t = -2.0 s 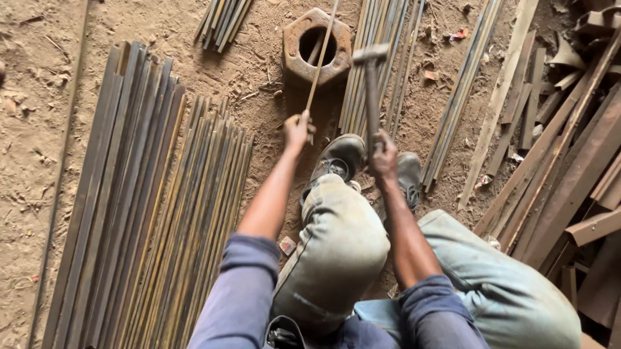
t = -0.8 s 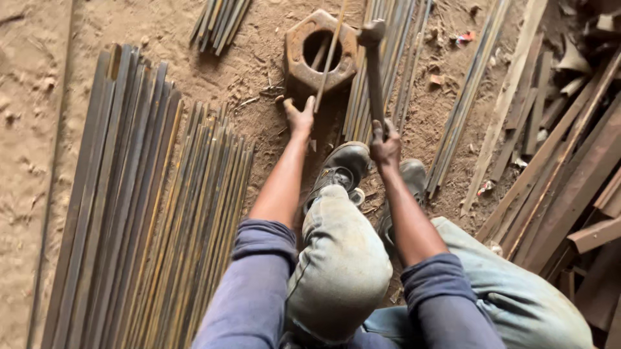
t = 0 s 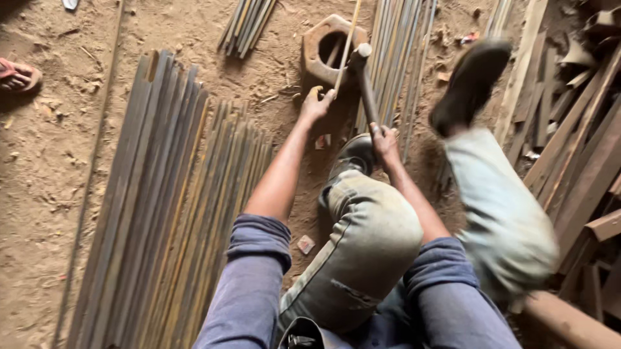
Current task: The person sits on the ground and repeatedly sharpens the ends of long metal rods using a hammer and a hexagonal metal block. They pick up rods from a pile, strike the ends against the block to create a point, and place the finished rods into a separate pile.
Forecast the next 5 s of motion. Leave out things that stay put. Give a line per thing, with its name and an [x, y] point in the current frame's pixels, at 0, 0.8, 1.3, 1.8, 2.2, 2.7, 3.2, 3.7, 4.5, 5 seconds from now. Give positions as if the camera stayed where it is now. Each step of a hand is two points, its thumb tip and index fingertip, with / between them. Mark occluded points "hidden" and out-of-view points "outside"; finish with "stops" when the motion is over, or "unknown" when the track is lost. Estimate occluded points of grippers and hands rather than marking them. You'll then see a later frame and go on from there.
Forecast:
hammer: [368, 94] [347, 81] [350, 99] [366, 99] [400, 58] [364, 100] [354, 98] [355, 97] [356, 101] [397, 56]
long thin metal rod: [347, 48] [403, 29] [457, 8] [335, 75] [321, 90] [322, 98] [410, 48] [440, 45] [314, 115] [302, 120]
left hand: [333, 88]/[321, 85] [398, 67]/[411, 81] [444, 15]/[474, 31] [328, 112]/[329, 131] [310, 151]/[308, 160] [310, 163]/[312, 171] [396, 53]/[427, 68] [410, 29]/[444, 35] [300, 150]/[308, 161] [279, 179]/[279, 189]
right hand: [373, 122]/[373, 132] [364, 139]/[360, 144] [362, 152]/[363, 158] [378, 129]/[372, 143] [390, 105]/[383, 102] [368, 129]/[375, 133] [367, 147]/[378, 135] [365, 148]/[373, 140] [366, 131]/[365, 147] [394, 101]/[385, 107]

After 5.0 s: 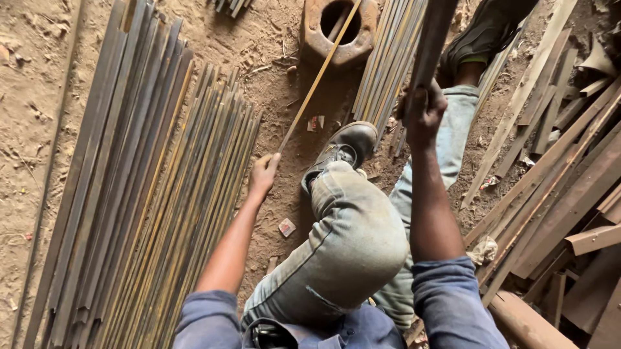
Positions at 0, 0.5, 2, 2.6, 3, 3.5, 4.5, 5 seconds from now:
hammer: [430, 44] [416, 32] [370, 77] [387, 70] [382, 71] [378, 55] [386, 95] [395, 56]
long thin metal rod: [310, 95] [301, 109] [205, 210] outside [392, 76] [527, 99] [377, 90] [304, 98]
left hand: [278, 155]/[277, 164] [260, 189]/[260, 194] [194, 169]/[205, 181] outside [399, 86]/[403, 34] [503, 73]/[540, 80] [383, 53]/[389, 66] [253, 197]/[255, 200]
right hand: [418, 94]/[406, 97] [413, 69]/[403, 82] [366, 116]/[381, 119] [382, 110]/[395, 113] [378, 108]/[390, 113] [377, 110]/[384, 112] [377, 112]/[379, 117] [395, 99]/[390, 118]

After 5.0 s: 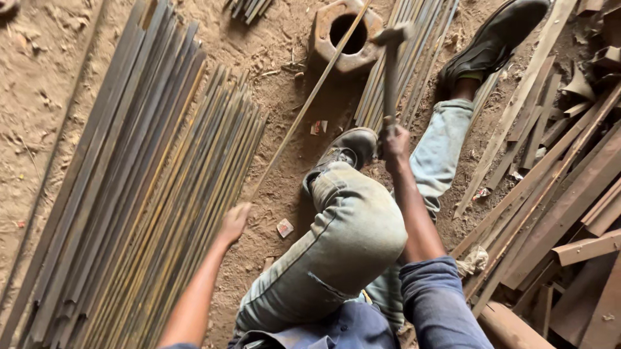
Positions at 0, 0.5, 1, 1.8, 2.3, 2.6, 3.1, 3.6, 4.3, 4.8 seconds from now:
hammer: [390, 78] [391, 52] [381, 83] [378, 90] [407, 65] [397, 51] [370, 92] [369, 110] [359, 94] [361, 96]
long thin metal rod: [303, 111] [288, 142] [273, 171] [311, 202] [298, 122] [300, 134] [307, 106] [378, 74] [523, 36] [526, 34]
left hand: [246, 204]/[248, 207] [211, 260]/[204, 264] [259, 202]/[256, 213] [338, 102]/[321, 109] [258, 201]/[254, 199] [247, 233]/[244, 228] [278, 175]/[273, 167] [358, 113]/[375, 109] [501, 42]/[527, 72] [506, 30]/[539, 64]
right hand: [389, 117]/[383, 134] [396, 86]/[393, 92] [384, 114]/[386, 124] [381, 117]/[382, 135] [406, 110]/[397, 123] [392, 87]/[388, 96] [371, 136]/[384, 131] [369, 145]/[376, 138] [365, 142]/[374, 136] [364, 142]/[372, 138]

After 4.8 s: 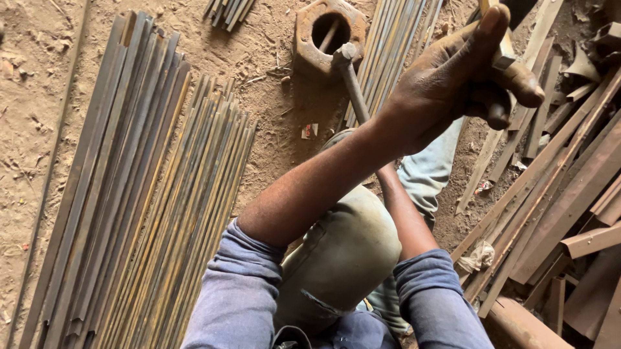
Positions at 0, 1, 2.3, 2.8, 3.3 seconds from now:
hammer: [355, 94] [372, 73] [359, 103] [386, 94] [402, 48]
long thin metal rod: [499, 34] [326, 88] [472, 60] [312, 114] [309, 120]
left hand: [476, 33]/[518, 62] [306, 144]/[308, 156] [447, 69]/[485, 80] [303, 148]/[304, 153] [276, 218]/[277, 218]
right hand: [361, 140]/[369, 135] [360, 118]/[369, 123] [364, 152]/[370, 144] [368, 145]/[377, 142] [375, 79]/[386, 79]

